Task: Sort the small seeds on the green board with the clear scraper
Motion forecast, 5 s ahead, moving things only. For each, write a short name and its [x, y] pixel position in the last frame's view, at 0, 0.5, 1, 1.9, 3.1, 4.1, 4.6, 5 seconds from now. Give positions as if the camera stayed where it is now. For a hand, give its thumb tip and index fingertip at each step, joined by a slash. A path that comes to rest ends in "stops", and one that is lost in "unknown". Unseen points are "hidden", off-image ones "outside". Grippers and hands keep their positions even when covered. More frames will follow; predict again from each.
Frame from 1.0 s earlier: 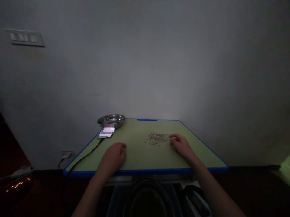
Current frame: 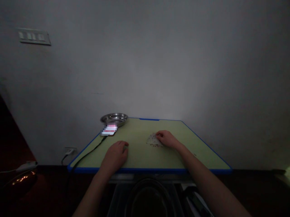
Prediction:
clear plastic protractor scraper: [154, 139] [155, 137] [156, 136] [161, 139] [165, 159] [170, 162] [159, 161] [155, 161]
right hand: [157, 137]/[155, 137] [159, 135]/[157, 136] [160, 134]/[159, 135] [166, 139]/[165, 141] [167, 153]/[166, 156] [173, 155]/[173, 159] [163, 154]/[162, 157] [159, 156]/[157, 158]

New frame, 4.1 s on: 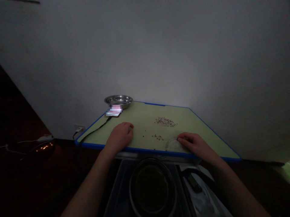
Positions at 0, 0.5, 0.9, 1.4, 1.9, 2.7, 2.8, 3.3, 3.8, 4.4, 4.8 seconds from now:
clear plastic protractor scraper: [174, 145] [164, 143] [159, 143] [162, 144] [168, 126] [140, 123] [139, 124] [137, 140] [146, 141] [161, 125] [158, 133]
left hand: [131, 130]/[133, 128] [131, 130]/[133, 128] [131, 130]/[133, 128] [131, 130]/[133, 128] [131, 131]/[133, 128] [130, 129]/[132, 124] [129, 127]/[130, 121] [127, 120]/[127, 119] [130, 122]/[130, 123] [132, 125]/[131, 126] [133, 126]/[131, 125]
right hand: [178, 139]/[177, 143] [168, 138]/[166, 140] [163, 138]/[162, 141] [167, 139]/[166, 141] [171, 125]/[171, 128] [146, 121]/[145, 122] [144, 122]/[143, 123] [140, 134]/[138, 134] [150, 138]/[150, 139] [165, 122]/[164, 124] [161, 128]/[160, 130]

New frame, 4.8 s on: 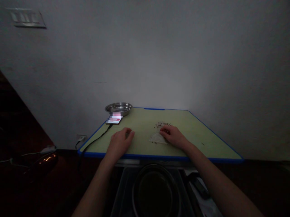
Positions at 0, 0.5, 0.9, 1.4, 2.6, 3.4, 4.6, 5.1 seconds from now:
clear plastic protractor scraper: [158, 138] [157, 138] [161, 138] [165, 142] [164, 146] [166, 146] [162, 144] [163, 147]
right hand: [160, 133]/[160, 135] [161, 134]/[160, 136] [163, 132]/[163, 135] [168, 135]/[167, 137] [166, 137]/[166, 141] [167, 137]/[166, 141] [165, 137]/[164, 140] [165, 139]/[165, 143]

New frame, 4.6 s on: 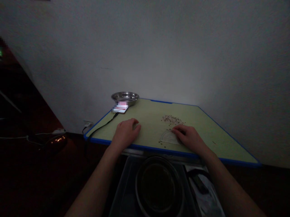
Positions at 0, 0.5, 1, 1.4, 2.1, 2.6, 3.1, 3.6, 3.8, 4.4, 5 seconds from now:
clear plastic protractor scraper: [169, 137] [170, 140] [169, 141] [168, 138] [167, 144] [159, 136] [172, 119] [183, 135] [174, 120] [197, 120] [173, 115]
right hand: [173, 130]/[172, 133] [173, 133]/[173, 137] [173, 134]/[172, 138] [173, 132]/[172, 136] [171, 137]/[170, 141] [166, 133]/[165, 136] [175, 116]/[175, 119] [187, 132]/[185, 133] [179, 121]/[178, 123] [201, 119]/[199, 113] [174, 114]/[175, 112]

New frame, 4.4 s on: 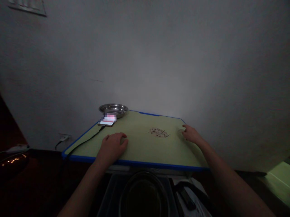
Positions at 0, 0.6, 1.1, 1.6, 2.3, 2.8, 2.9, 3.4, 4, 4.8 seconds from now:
clear plastic protractor scraper: [181, 133] [160, 128] [152, 129] [156, 134] [153, 140] [156, 139] [158, 140] [170, 151] [164, 154] [160, 151]
pile of small seeds: [159, 133] [158, 132] [152, 133] [152, 139] stops
right hand: [184, 132]/[183, 126] [161, 127]/[162, 125] [156, 128]/[153, 127] [162, 132]/[159, 132] [158, 138]/[155, 138] [160, 137]/[157, 137] [163, 136]/[161, 138] [172, 146]/[169, 148] [168, 149]/[166, 151] [164, 148]/[161, 149]

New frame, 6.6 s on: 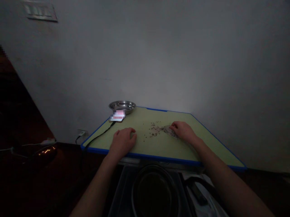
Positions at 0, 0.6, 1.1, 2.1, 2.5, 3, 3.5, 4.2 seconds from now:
clear plastic protractor scraper: [168, 130] [167, 120] [164, 123] [153, 133] [171, 136] [171, 150] [165, 147] [145, 147]
pile of small seeds: [161, 131] [161, 131] [161, 132] [160, 137] [163, 133] [163, 133] [164, 134] [166, 130]
right hand: [170, 127]/[171, 129] [167, 118]/[168, 117] unknown

